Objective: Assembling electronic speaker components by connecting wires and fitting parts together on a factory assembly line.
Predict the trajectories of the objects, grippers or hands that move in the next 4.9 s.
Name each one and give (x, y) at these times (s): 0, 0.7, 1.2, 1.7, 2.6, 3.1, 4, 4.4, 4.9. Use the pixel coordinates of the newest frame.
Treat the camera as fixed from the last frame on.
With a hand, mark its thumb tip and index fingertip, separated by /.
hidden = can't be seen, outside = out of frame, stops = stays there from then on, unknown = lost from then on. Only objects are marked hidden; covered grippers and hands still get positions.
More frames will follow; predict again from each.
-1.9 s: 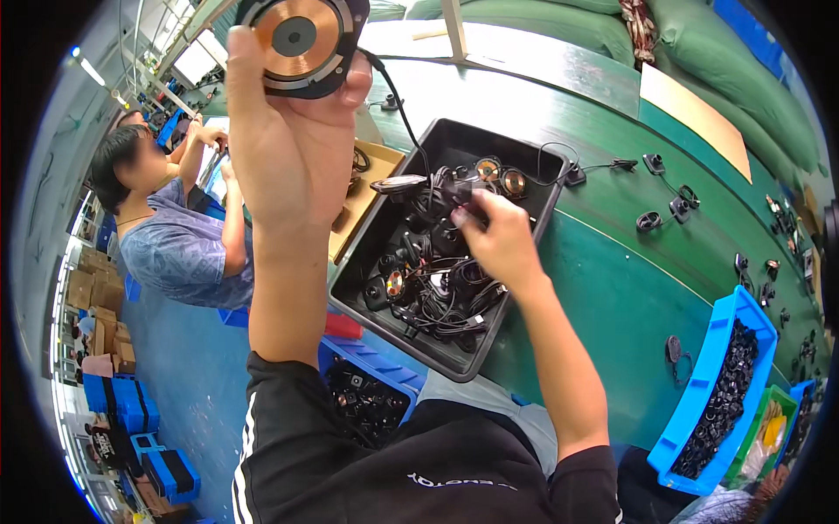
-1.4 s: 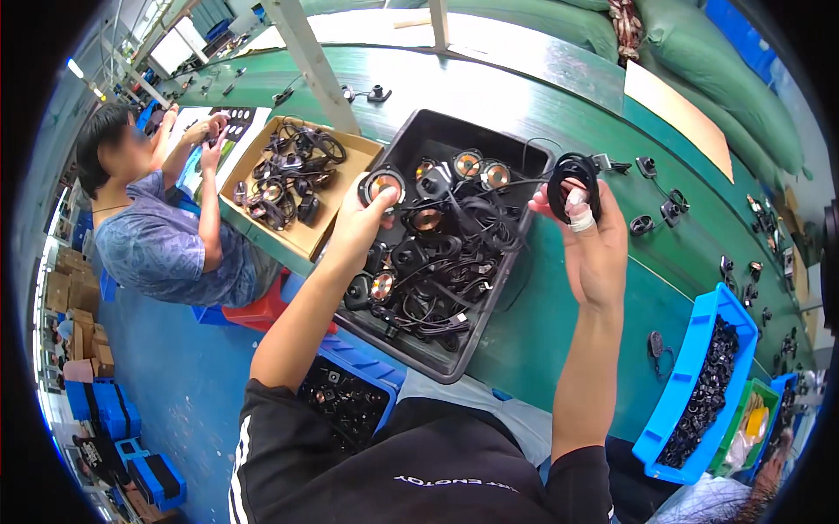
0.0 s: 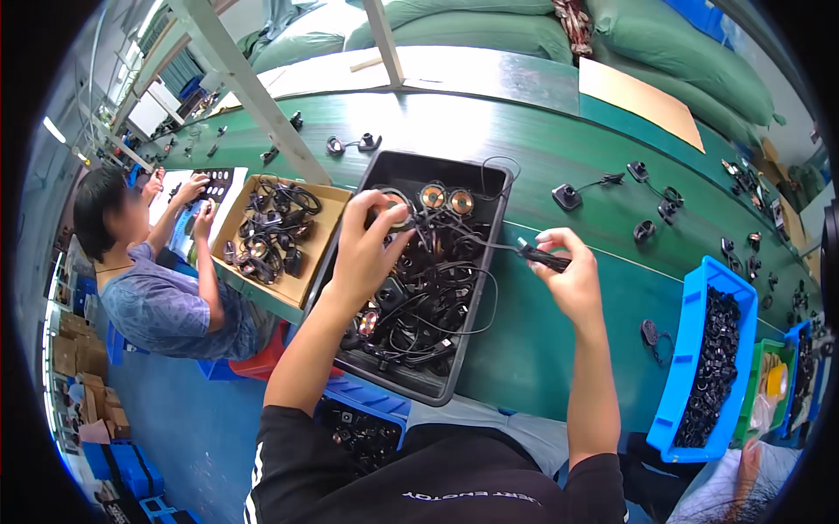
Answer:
black copper-coil module with cable: (391, 210) (243, 173) (333, 220) (316, 217) (286, 210) (341, 253) (535, 345) (532, 333) (510, 329)
black copper-coil module with cable: hidden hidden hidden hidden hidden hidden (557, 375) (547, 349) (581, 364)
left hand: (397, 229)/(400, 202) (284, 190)/(246, 156) (350, 234)/(333, 202) (381, 306)/(383, 282) (279, 190)/(287, 189) (345, 228)/(343, 232) (552, 321)/(566, 315) (542, 312)/(556, 295) (513, 310)/(529, 280)
right hand: (541, 261)/(543, 242) (401, 258)/(401, 220) (447, 257)/(444, 236) (383, 280)/(378, 282) (412, 290)/(407, 275) (511, 211)/(539, 174) (662, 348)/(671, 334) (603, 356)/(626, 334) (589, 367)/(592, 349)

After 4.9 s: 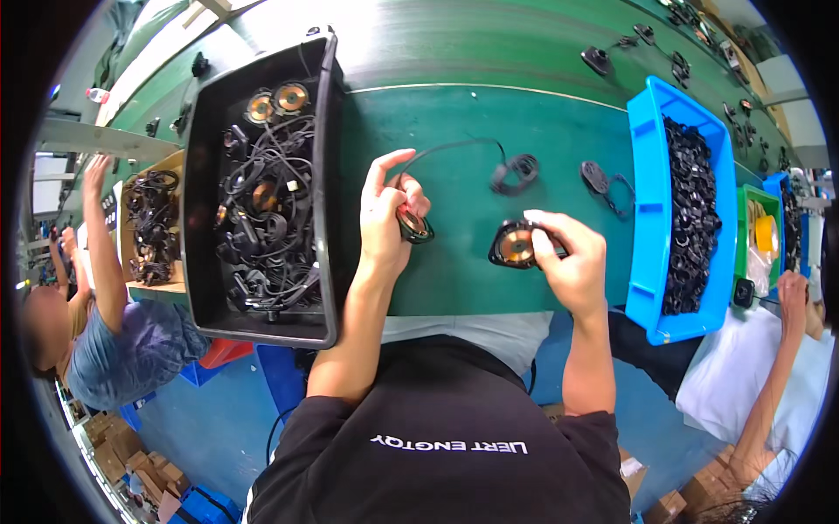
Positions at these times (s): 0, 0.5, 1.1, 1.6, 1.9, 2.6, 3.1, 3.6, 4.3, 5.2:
black copper-coil module with cable: (413, 224) (381, 216) stops
black copper-coil module with cable: (518, 245) (492, 255) (462, 289) (467, 317) (465, 323) (459, 324) (459, 326) (461, 310) (450, 271) (460, 309)
left hand: (408, 200)/(416, 156) (495, 273)/(482, 223) (482, 286)/(468, 274) (490, 323)/(470, 307) (484, 327)/(465, 311) (484, 328)/(467, 317) (482, 330)/(466, 318) (469, 314)/(458, 296) (442, 267)/(454, 237) (464, 291)/(501, 267)
right hand: (530, 245)/(527, 222) (529, 253)/(530, 230) (519, 294)/(519, 284) (507, 328)/(511, 325) (502, 337)/(507, 332) (500, 342)/(502, 335) (501, 342)/(501, 337) (527, 325)/(524, 315) (698, 234)/(703, 218) (494, 326)/(504, 305)

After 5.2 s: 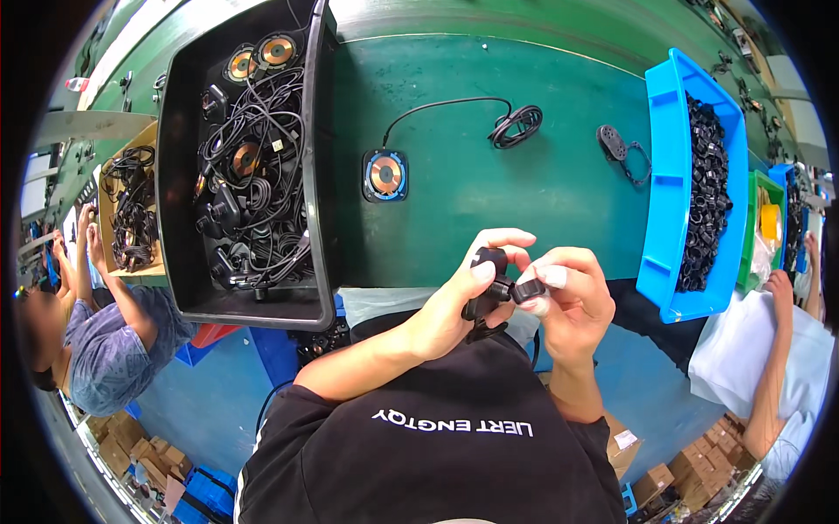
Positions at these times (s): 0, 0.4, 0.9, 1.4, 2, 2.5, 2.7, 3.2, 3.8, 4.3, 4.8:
black copper-coil module with cable: (385, 176) (385, 176) (385, 176) (385, 176) (385, 176) (385, 176) (385, 176) (455, 257) (472, 292) (470, 299) (481, 312)
black copper-coil module with cable: (485, 282) (496, 277) (495, 282) (485, 285) (446, 145) (593, 38) (628, 19) stops
black plastic ring nut: (530, 291) (516, 300) (511, 296) (510, 294) (474, 116) outside outside stops
left hand: (490, 261)/(525, 233) (506, 278)/(527, 237) (508, 280)/(530, 248) (498, 270)/(521, 244) (475, 66)/(483, 83) outside (450, 289)/(446, 217) (464, 245)/(456, 212) (496, 292)/(478, 263) (498, 297)/(479, 267) (504, 311)/(485, 278)
right hand: (519, 300)/(534, 278) (513, 303)/(517, 283) (504, 307)/(518, 280) (518, 316)/(538, 282) (567, 250)/(557, 233) (541, 217)/(536, 201) (442, 144)/(424, 124) (524, 249)/(525, 234) (523, 309)/(527, 302) (515, 319)/(519, 308) (516, 323)/(519, 321)

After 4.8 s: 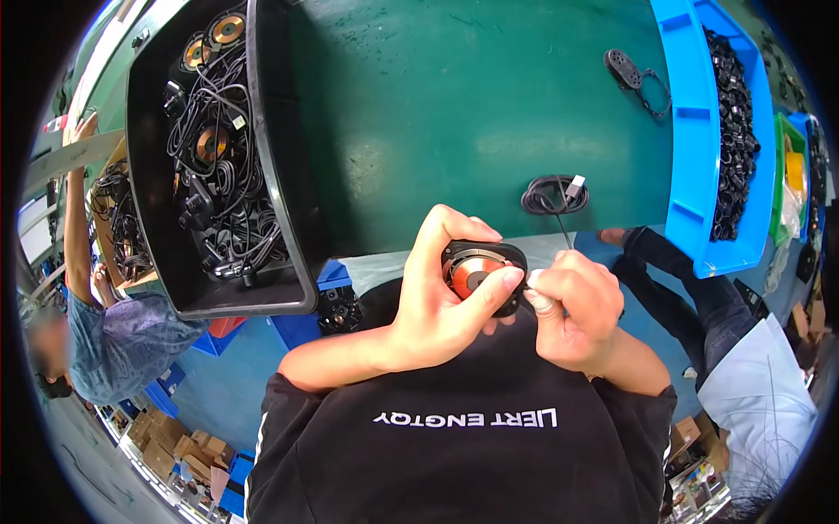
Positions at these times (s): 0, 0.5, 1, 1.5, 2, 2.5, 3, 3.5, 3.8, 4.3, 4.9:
black copper-coil module with cable: (482, 276) (465, 272) (467, 277) (470, 250) (482, 244) (431, 203) (482, 207) (498, 224) (493, 227) (511, 253) (490, 230)
black plastic ring nut: hidden hidden hidden hidden hidden hidden (687, 204) (545, 227) (546, 236) (540, 260) (514, 237)
left hand: (511, 273)/(484, 235) (494, 264)/(470, 230) (494, 271)/(470, 238) (494, 257)/(476, 221) (510, 248)/(498, 211) (436, 187)/(434, 171) (449, 176)/(504, 149) (472, 198)/(530, 152) (466, 203)/(535, 153) (508, 247)/(568, 174) (475, 209)/(544, 154)
right hand: (527, 286)/(529, 284) (526, 285)/(522, 278) (524, 290)/(520, 283) (542, 264)/(541, 258) (551, 262)/(552, 253) (731, 128)/(733, 105) (677, 185)/(672, 168) (526, 246)/(526, 230) (534, 264)/(544, 246) (528, 285)/(542, 249) (574, 258)/(600, 208)

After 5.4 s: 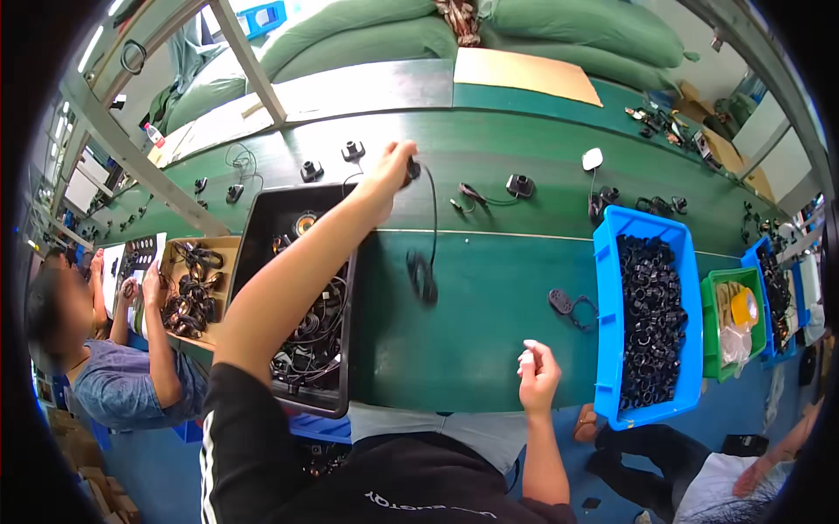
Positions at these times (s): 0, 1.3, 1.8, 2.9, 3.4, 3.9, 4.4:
black copper-coil module with cable: (408, 170) (387, 158) stops
black copper-coil module with cable: hidden (198, 311) (235, 323) (220, 298) (267, 292) (337, 282) (448, 316)
left hand: (414, 154)/(419, 165) (182, 275)/(200, 264) (237, 305)/(236, 271) (228, 309)/(215, 277) (258, 333)/(252, 319) (396, 333)/(345, 269) (395, 344)/(390, 297)
right hand: (528, 357)/(528, 343) (494, 358)/(490, 343) (379, 324)/(367, 277) (231, 271)/(226, 265) unknown

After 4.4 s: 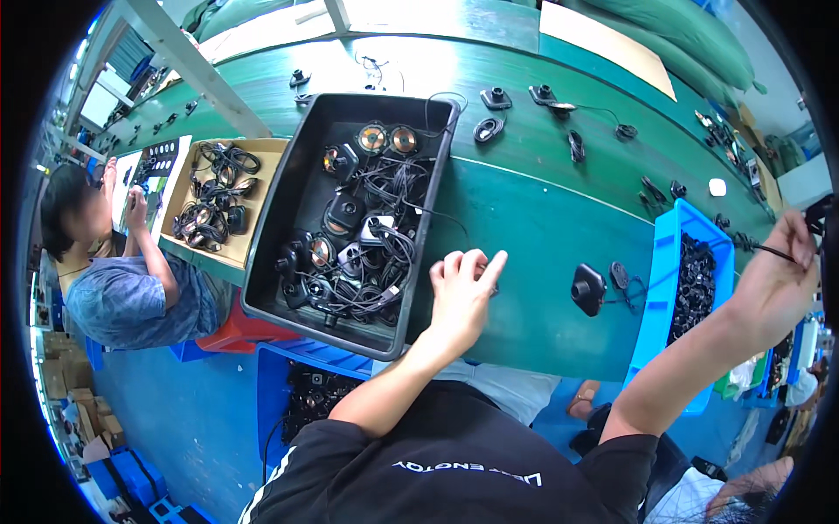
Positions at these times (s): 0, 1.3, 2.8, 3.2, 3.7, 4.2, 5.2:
black copper-coil module with cable: (589, 290) (495, 330) (483, 366) (483, 367) (477, 360) stops
left hand: (488, 296)/(501, 245) (488, 353)/(509, 323) (489, 372)/(497, 343) (491, 370)/(498, 343) (490, 364)/(492, 339) (498, 361)/(500, 336) (490, 366)/(490, 336)
right hand: (803, 240)/(801, 236) (540, 321)/(546, 296) (514, 381)/(518, 373) (509, 380)/(513, 375) (505, 383)/(504, 378) (508, 379)/(509, 373) (505, 377)/(505, 369)

